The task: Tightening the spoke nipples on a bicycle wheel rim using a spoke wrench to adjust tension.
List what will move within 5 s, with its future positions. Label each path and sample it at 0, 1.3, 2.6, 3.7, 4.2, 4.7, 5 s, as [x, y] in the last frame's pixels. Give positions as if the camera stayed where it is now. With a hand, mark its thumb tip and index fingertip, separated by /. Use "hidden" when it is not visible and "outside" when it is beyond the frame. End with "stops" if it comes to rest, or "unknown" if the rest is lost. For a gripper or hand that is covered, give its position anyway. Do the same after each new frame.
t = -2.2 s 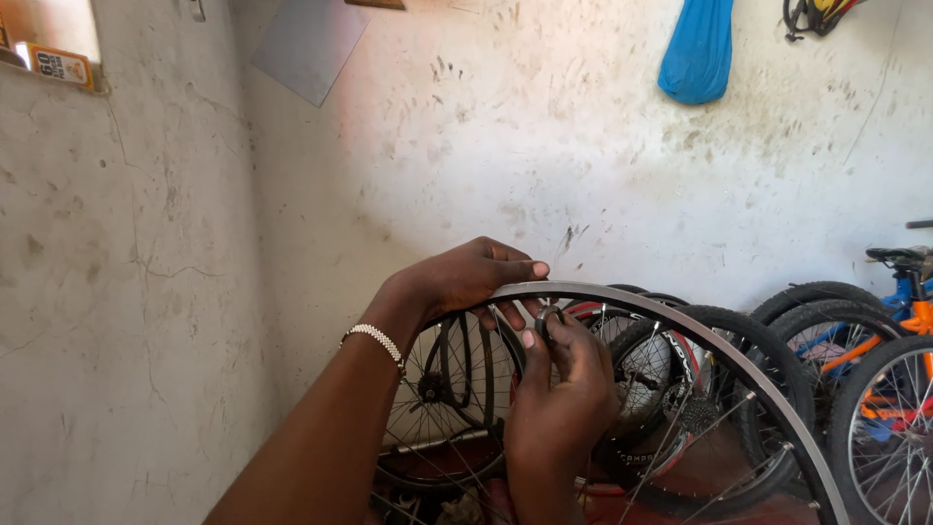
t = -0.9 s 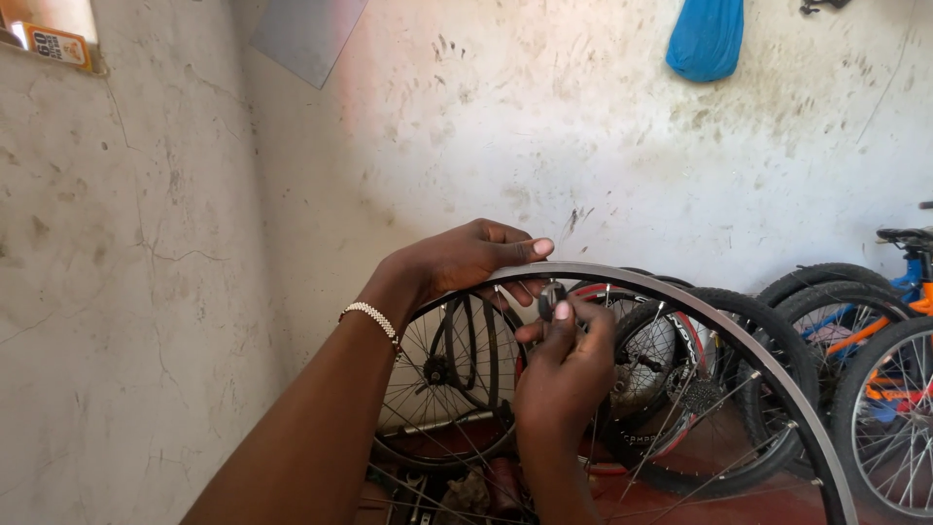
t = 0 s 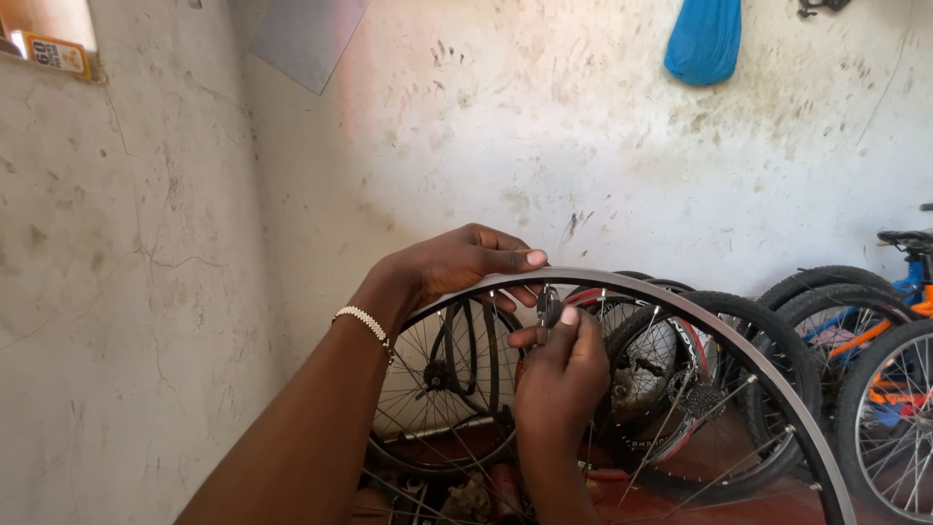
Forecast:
silver and black tireless bicycle wheel: [601, 429] [604, 424] [563, 426] [547, 417] [547, 424] [551, 423] [548, 416]
round black spoke wrench: [548, 308] [548, 306] [561, 252] [557, 263] stops
left hand: [543, 265]/[536, 287] [540, 267]/[530, 291] [534, 257]/[533, 267] [548, 296]/[529, 299] [540, 298]/[556, 300] [546, 303]/[557, 308] [545, 298]/[544, 304]
right hand: [571, 316]/[544, 311] [517, 326]/[574, 303] [570, 240]/[569, 268] [563, 254]/[566, 288] stops

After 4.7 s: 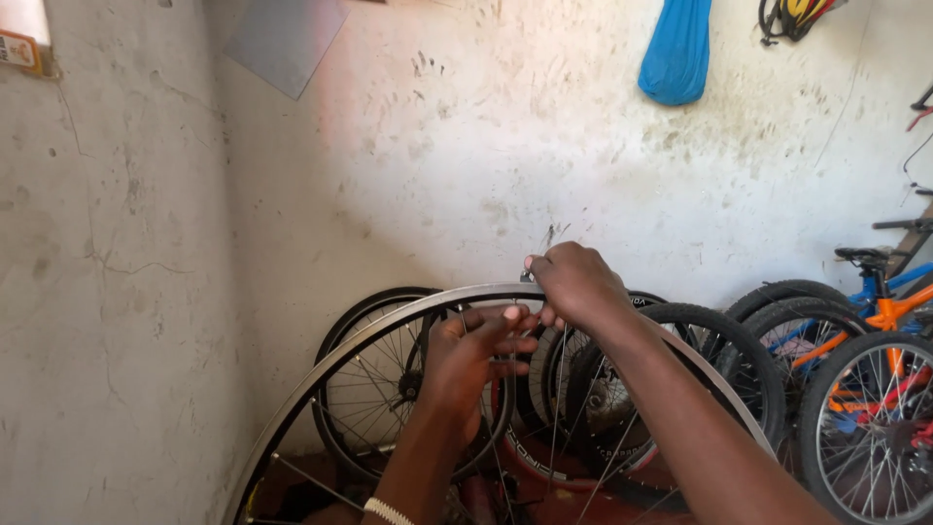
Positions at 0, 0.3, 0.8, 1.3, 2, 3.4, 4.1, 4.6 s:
silver and black tireless bicycle wheel: [518, 433] [515, 426] [517, 433] [514, 437] [513, 438] [515, 414] [514, 424] [515, 427]
left hand: [514, 313]/[525, 318] [513, 308]/[513, 314] [511, 309]/[522, 317] [514, 312]/[515, 309] [514, 312]/[519, 311] [484, 338]/[476, 320] [519, 315]/[531, 323] [508, 310]/[536, 330]

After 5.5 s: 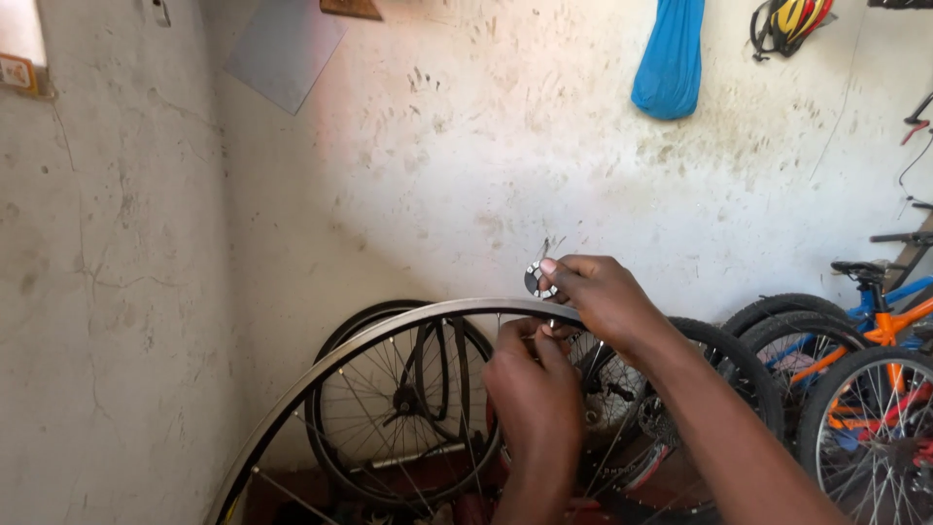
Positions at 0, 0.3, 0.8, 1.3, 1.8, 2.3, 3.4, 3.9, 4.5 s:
silver and black tireless bicycle wheel: [503, 442] [498, 441] [499, 444] [527, 449] [550, 452] stops
round black spoke wrench: [542, 280] [548, 279] [557, 283] [537, 278] [522, 344] [511, 340] [512, 337] stops
left hand: [543, 340]/[548, 333] [543, 328]/[552, 331] [537, 325]/[552, 323] [519, 290]/[514, 301] [527, 291]/[518, 317] [523, 291]/[515, 306] [528, 284]/[502, 318] [523, 289]/[505, 318] [525, 295]/[501, 321]
right hand: [545, 263]/[539, 300] [552, 264]/[548, 301] [565, 270]/[559, 286] [549, 268]/[536, 282] [533, 345]/[515, 344] [530, 342]/[499, 335] [511, 334]/[541, 336] [527, 335]/[529, 330] [496, 343]/[543, 332]

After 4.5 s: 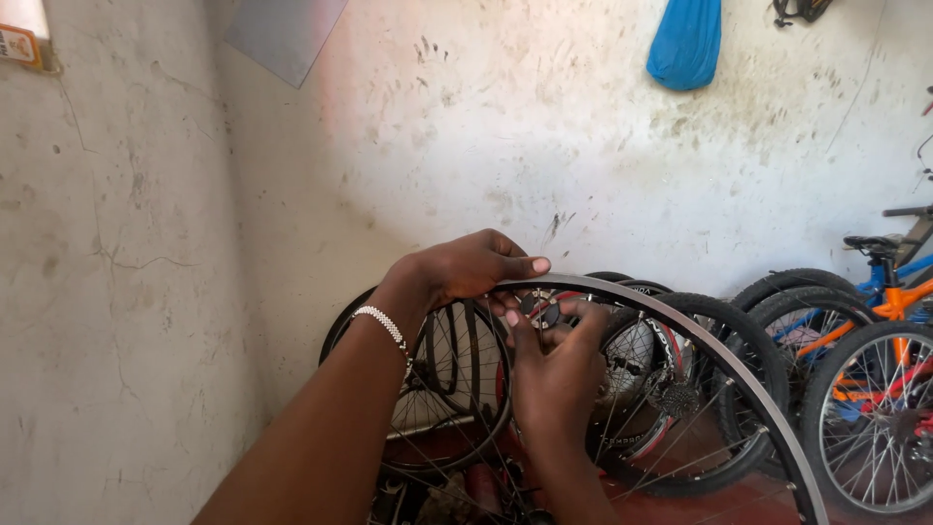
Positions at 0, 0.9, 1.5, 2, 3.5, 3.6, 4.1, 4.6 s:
silver and black tireless bicycle wheel: [569, 429] [569, 427] [569, 427] [569, 425] [532, 417] stops
round black spoke wrench: [538, 309] [535, 307] [541, 310] [536, 314] [550, 260] stops
left hand: [545, 270]/[520, 297] [546, 270]/[528, 299] [545, 269]/[527, 298] [543, 272]/[535, 295] [535, 296]/[553, 312] [539, 296]/[572, 312] [543, 291]/[549, 302] [534, 304]/[537, 302]
right hand: [516, 318]/[563, 307] [526, 314]/[535, 317] [529, 303]/[556, 305] [549, 308]/[557, 306] [548, 246]/[561, 295] [544, 248]/[558, 296] [538, 247]/[548, 297] [547, 247]/[550, 281]

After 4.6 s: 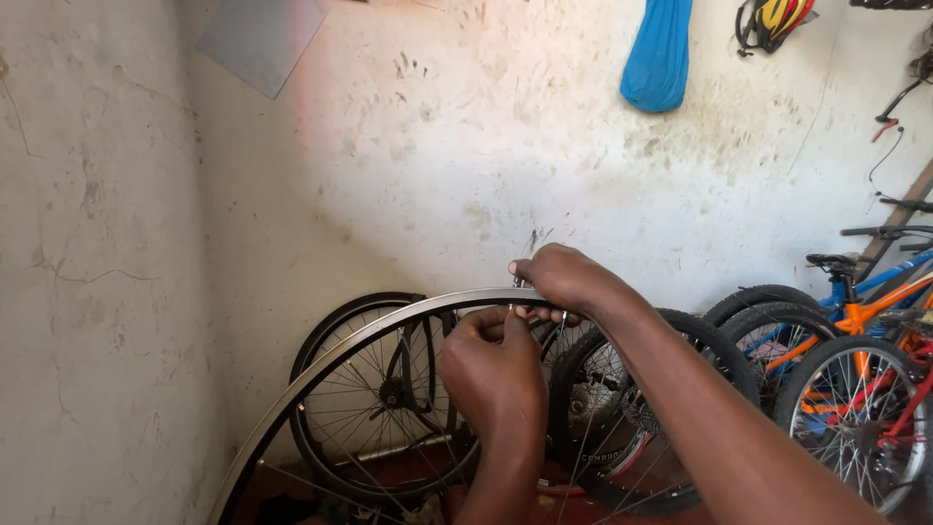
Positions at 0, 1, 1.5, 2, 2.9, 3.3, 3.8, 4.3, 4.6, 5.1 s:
left hand: [509, 325]/[512, 323] [516, 327]/[525, 324] [507, 327]/[534, 326] [520, 323]/[516, 321] [516, 315]/[507, 320] [509, 316]/[522, 318] [481, 333]/[469, 326] [458, 324]/[479, 327] [455, 326]/[456, 318] [498, 339]/[491, 333]

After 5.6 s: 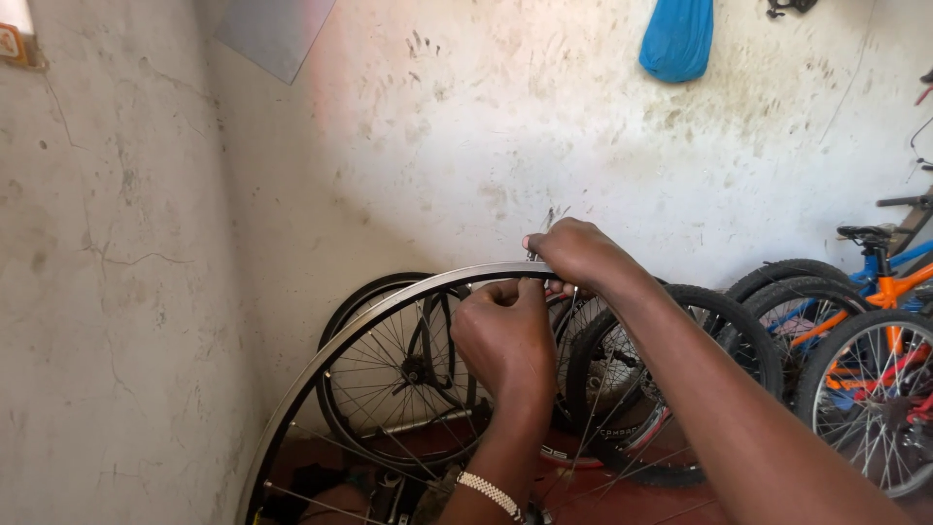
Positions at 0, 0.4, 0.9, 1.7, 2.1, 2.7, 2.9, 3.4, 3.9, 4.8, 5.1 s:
silver and black tireless bicycle wheel: [525, 423] [527, 420] [530, 414] [529, 416] [531, 417] [533, 412] [526, 412] [520, 397] [533, 396] [547, 403] [546, 400]
round black spoke wrench: [532, 254] [535, 256] [535, 254] [535, 257] [538, 257] [541, 256] [536, 256] [615, 254] [568, 316] [569, 321] [559, 325]
left hand: [527, 296]/[530, 292] [508, 312]/[499, 301] [417, 320]/[441, 316] [426, 311]/[441, 311] [427, 314]/[434, 310] [430, 315]/[441, 309] [443, 316]/[436, 316] [503, 364]/[523, 380] [500, 383]/[520, 399] [577, 284]/[565, 300] [578, 281]/[554, 308]
right hand: [534, 243]/[543, 278] [533, 242]/[544, 282] [534, 240]/[546, 284] [533, 241]/[548, 285] [536, 241]/[549, 289] [539, 242]/[552, 288] [533, 242]/[546, 285] [640, 247]/[610, 249] [569, 324]/[565, 321] [574, 324]/[553, 322] [543, 338]/[545, 320]

